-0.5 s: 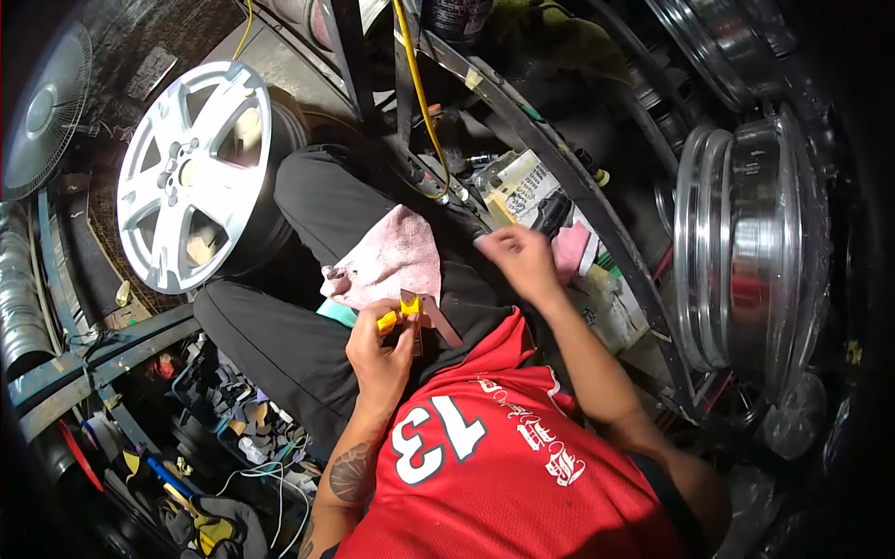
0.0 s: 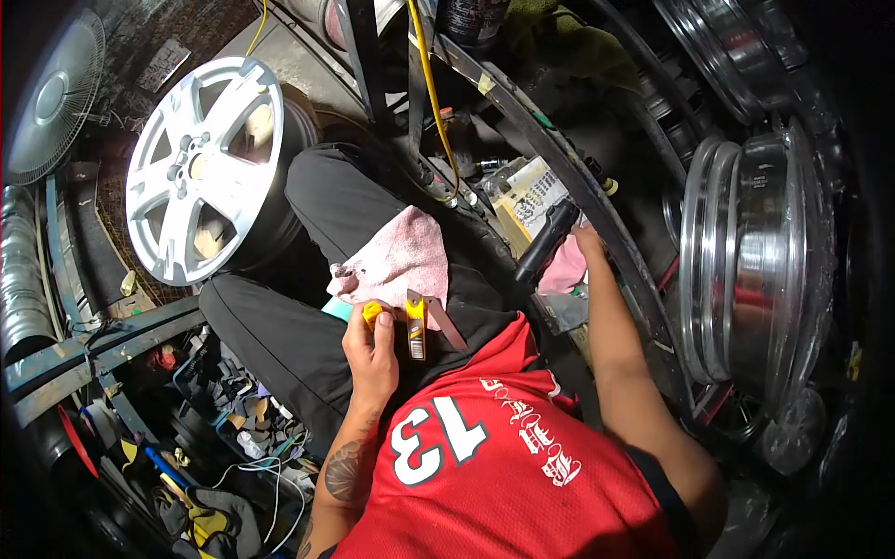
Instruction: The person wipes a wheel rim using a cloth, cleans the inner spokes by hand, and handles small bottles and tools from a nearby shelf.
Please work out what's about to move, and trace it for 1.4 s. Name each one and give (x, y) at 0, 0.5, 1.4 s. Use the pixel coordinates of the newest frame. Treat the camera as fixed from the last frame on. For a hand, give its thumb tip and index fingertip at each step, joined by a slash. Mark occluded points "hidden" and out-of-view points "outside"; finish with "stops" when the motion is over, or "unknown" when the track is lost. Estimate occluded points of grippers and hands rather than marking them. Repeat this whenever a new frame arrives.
left hand: (390, 312)/(389, 316) (380, 307)/(386, 315) (401, 299)/(389, 281)
right hand: (568, 222)/(585, 210) (589, 219)/(600, 202) (406, 229)/(398, 225)

